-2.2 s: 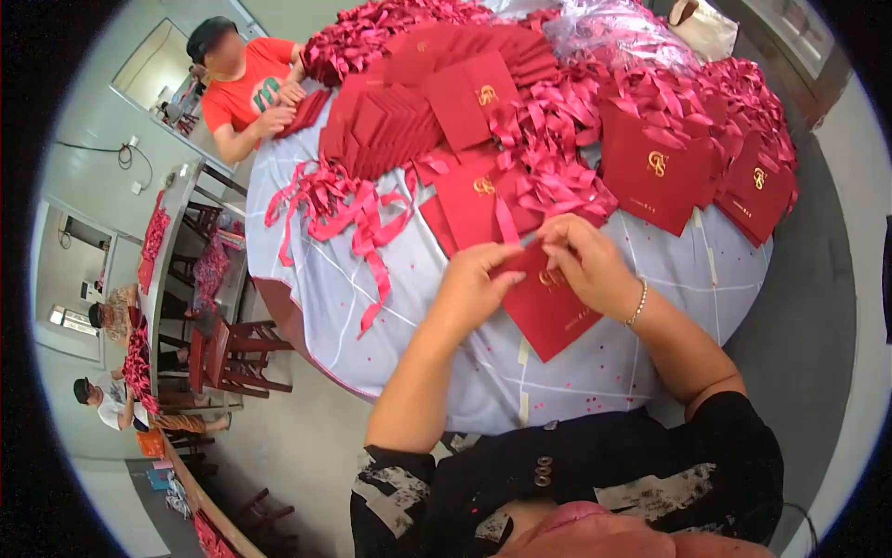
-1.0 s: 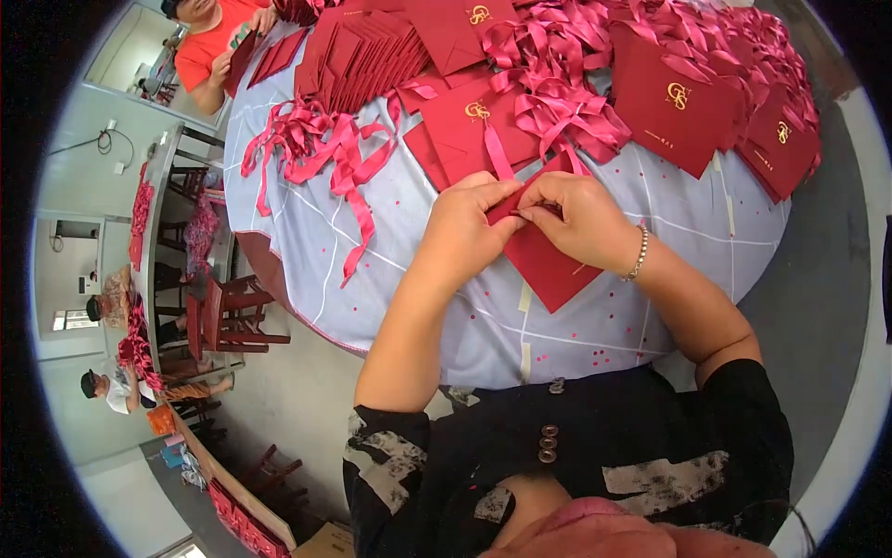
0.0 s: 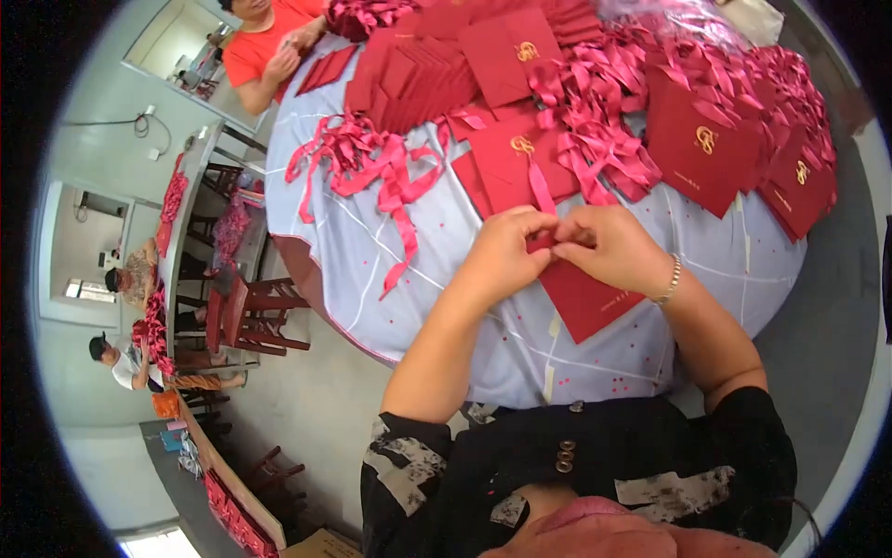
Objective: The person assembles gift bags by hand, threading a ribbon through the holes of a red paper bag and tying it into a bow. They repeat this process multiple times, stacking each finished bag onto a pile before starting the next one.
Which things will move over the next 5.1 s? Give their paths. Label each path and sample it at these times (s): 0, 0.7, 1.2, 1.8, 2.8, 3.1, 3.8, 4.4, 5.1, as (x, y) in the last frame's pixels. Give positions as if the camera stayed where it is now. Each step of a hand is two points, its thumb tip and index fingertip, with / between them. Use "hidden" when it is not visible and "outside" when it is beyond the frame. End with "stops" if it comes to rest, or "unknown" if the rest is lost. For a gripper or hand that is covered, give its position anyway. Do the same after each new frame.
red paper gift bag with gold logo: (581, 282) (604, 295) (597, 314) (592, 302) (587, 341) (589, 336) (574, 332) (572, 304) (573, 303)
pink satin ribbon: (592, 195) (572, 228) (565, 262) (563, 243) (568, 279) (585, 283) (592, 269) (604, 221) (599, 207)
left hand: (551, 254)/(557, 230) (563, 255)/(572, 223) (552, 286)/(557, 282) (543, 225)/(554, 212) (569, 266)/(580, 259) (571, 275)/(571, 240) (551, 287)/(566, 278) (549, 256)/(563, 241) (551, 256)/(565, 246)
right hand: (562, 249)/(569, 248) (586, 267)/(584, 250) (576, 295)/(585, 284) (575, 260)/(574, 251) (570, 284)/(566, 264) (606, 277)/(602, 261) (637, 239)/(638, 229) (678, 155)/(674, 138) (666, 138)/(655, 131)

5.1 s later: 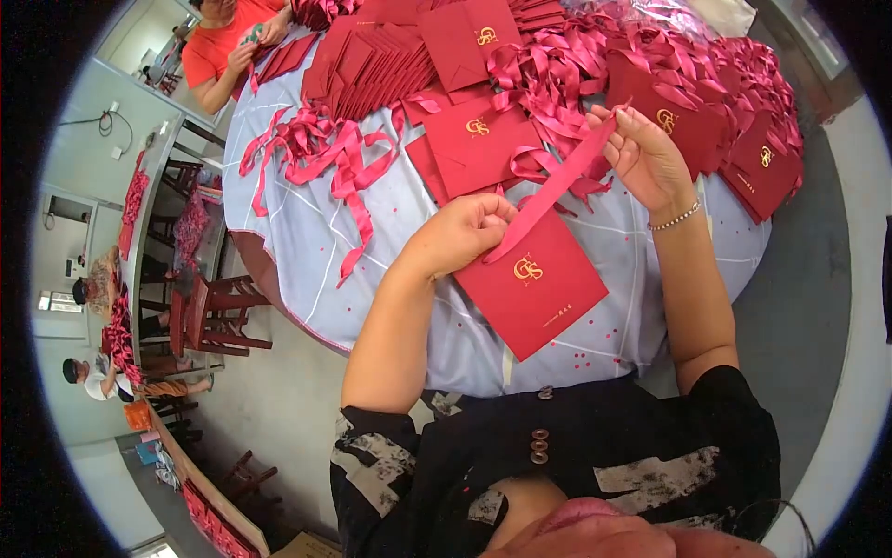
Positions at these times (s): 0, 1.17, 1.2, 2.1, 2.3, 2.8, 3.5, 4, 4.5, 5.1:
red paper gift bag with gold logo: (531, 283) (535, 274) (535, 274) (542, 284) (541, 288) (548, 296) (543, 293) (549, 295) (548, 303) (546, 317)
pink satin ribbon: (555, 186) (529, 247) (530, 247) (531, 261) (526, 261) (557, 277) (553, 277) (572, 276) (574, 283) (579, 295)
left hand: (506, 236)/(521, 226) (514, 225)/(509, 218) (513, 225)/(509, 218) (518, 229)/(514, 220) (519, 232)/(515, 224) (529, 242)/(526, 233) (523, 244)/(518, 238) (531, 250)/(523, 243) (525, 259)/(543, 250) (499, 236)/(501, 232)
right hand: (624, 116)/(613, 109) (539, 217)/(543, 210) (539, 217)/(543, 211) (542, 218)/(547, 218) (542, 221)/(549, 223) (554, 229)/(554, 230) (544, 240)/(551, 233) (560, 228)/(556, 213) (557, 251)/(556, 238) (591, 276)/(588, 266)

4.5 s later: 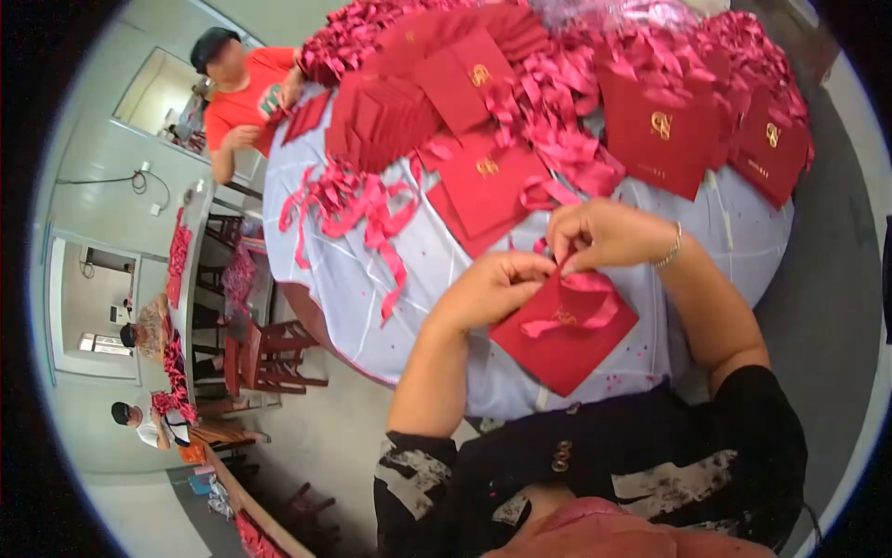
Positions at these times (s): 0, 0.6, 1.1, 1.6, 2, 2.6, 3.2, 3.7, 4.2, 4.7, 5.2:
red paper gift bag with gold logo: (564, 326) (565, 342) (566, 313) (574, 334) (574, 341) (573, 311) (563, 307) (554, 303) (559, 305) (554, 313) (560, 304)
pink satin ribbon: (588, 304) (592, 316) (586, 280) (569, 290) (568, 283) (556, 260) (557, 262) (532, 241) (536, 236) (538, 258) (545, 252)
left hand: (541, 287)/(556, 277) (513, 269)/(515, 265) (513, 252)/(501, 285) (518, 234)/(503, 228) (531, 252)/(519, 265) (506, 239)/(502, 257) (518, 233)/(490, 253) (496, 222)/(478, 227) (526, 221)/(521, 237) (500, 222)/(491, 250) (510, 224)/(492, 253)
right hand: (567, 277)/(565, 264) (597, 298)/(594, 288) (591, 264)/(590, 251) (600, 288)/(597, 279) (605, 296)/(600, 285) (603, 267)/(603, 255) (606, 277)/(604, 266) (559, 268)/(561, 255) (542, 257)/(542, 250) (564, 258)/(571, 246) (583, 261)/(581, 239)

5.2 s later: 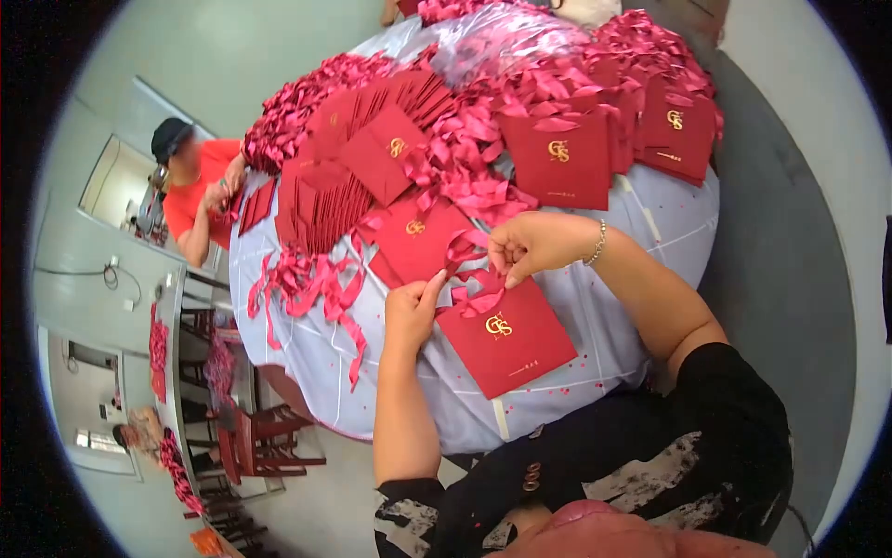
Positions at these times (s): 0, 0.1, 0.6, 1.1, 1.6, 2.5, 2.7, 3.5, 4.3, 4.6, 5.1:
red paper gift bag with gold logo: (506, 336) (508, 331) (656, 206) (667, 162) (672, 177) stops
pink satin ribbon: (477, 293) (482, 288) (662, 155) (675, 124) (680, 141) stops
red paper gift bag with gold logo: (422, 243) (422, 243) (422, 243) (422, 243) (425, 241) (464, 296) (465, 297) (470, 310) (487, 316) (492, 323) (498, 302)
pink satin ribbon: hidden hidden (492, 242) (492, 242) (492, 242) (520, 260) (534, 268) (478, 282) (477, 242) (477, 260) (481, 248)
red paper gift bag with gold logo: (386, 271) (386, 271) (386, 271) (386, 271) (392, 266) (406, 257) stops
left hand: (441, 276)/(433, 305) (438, 271)/(428, 303) (410, 268)/(412, 275) (414, 274)/(410, 275) (432, 278)/(393, 256) (438, 285)/(402, 264) (439, 288)/(405, 269) (446, 301)/(418, 288) (455, 312)/(437, 291) stops
right hand: (506, 292)/(500, 274) (513, 287)/(515, 268) (706, 182)/(705, 167) (700, 134)/(700, 127) (551, 214)/(548, 194) (480, 260)/(489, 240) (492, 255)/(487, 240) (471, 290)/(456, 278) (465, 257)/(468, 247) (467, 279)/(468, 271) (463, 264)/(464, 256)

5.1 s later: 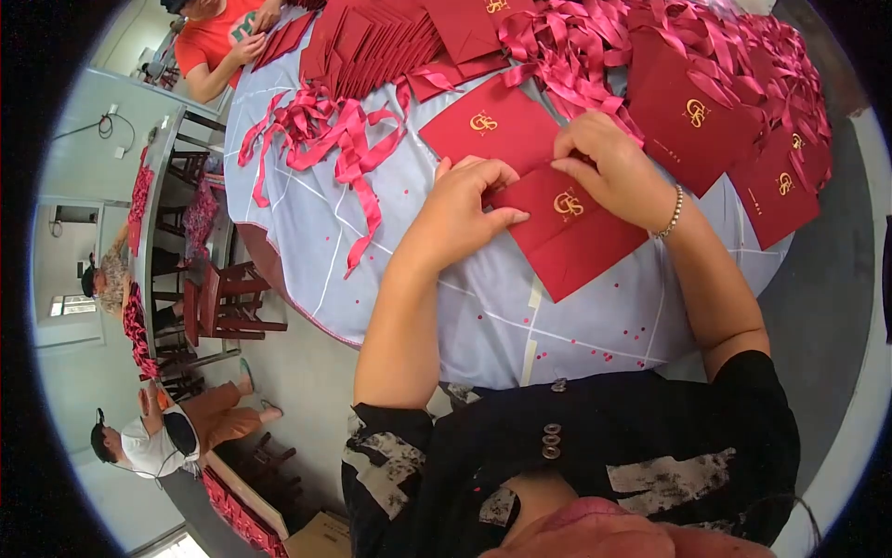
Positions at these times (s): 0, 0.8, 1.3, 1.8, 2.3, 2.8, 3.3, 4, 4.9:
red paper gift bag with gold logo: (571, 227) (562, 224) (563, 216) (570, 223) (582, 240) (593, 242) (570, 250) (567, 233) (536, 252)
pink satin ribbon: (571, 156) (641, 198) (643, 196) (539, 197) (556, 224) (529, 212) (553, 179) (565, 184) (545, 194)
left hand: (520, 216)/(507, 190) (516, 204)/(507, 181) (513, 201)/(511, 176) (524, 209)/(523, 182) (511, 227)/(527, 215) (461, 200)/(468, 189) (529, 201)/(535, 182) (529, 206)/(532, 190) (521, 198)/(512, 196)
right hand: (559, 168)/(565, 160) (536, 186)/(541, 183) (541, 198)/(543, 188) (552, 188)/(551, 161) (565, 201)/(563, 188) (582, 201)/(584, 194) (548, 229)/(551, 214) (589, 215)/(579, 194) (619, 119)/(612, 105)

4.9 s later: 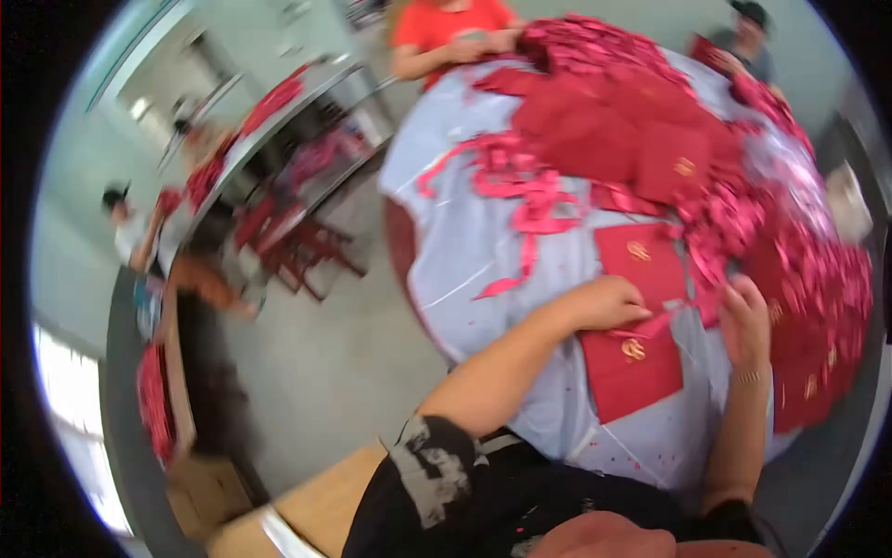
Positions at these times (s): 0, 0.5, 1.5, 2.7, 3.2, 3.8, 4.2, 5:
red paper gift bag with gold logo: (631, 363) (637, 366) (647, 376) (652, 396) (646, 396) (643, 373) (648, 372) (629, 382)
pink satin ribbon: (652, 325) (665, 338) (644, 357) (646, 392) (652, 390) (661, 356) (638, 316) (636, 340)
left hand: (645, 318)/(635, 315) (635, 337)/(637, 320) (654, 334)/(656, 325) (647, 345)/(657, 345) (646, 350)/(658, 346) (631, 315)/(629, 314) (628, 289)/(635, 276) (628, 318)/(625, 317)
right hand: (730, 295)/(730, 283) (701, 305)/(696, 298) (674, 328)/(672, 331) (680, 356)/(681, 338) (672, 357)/(684, 353) (686, 346)/(707, 343) (685, 339)/(694, 332) (666, 349)/(670, 332)

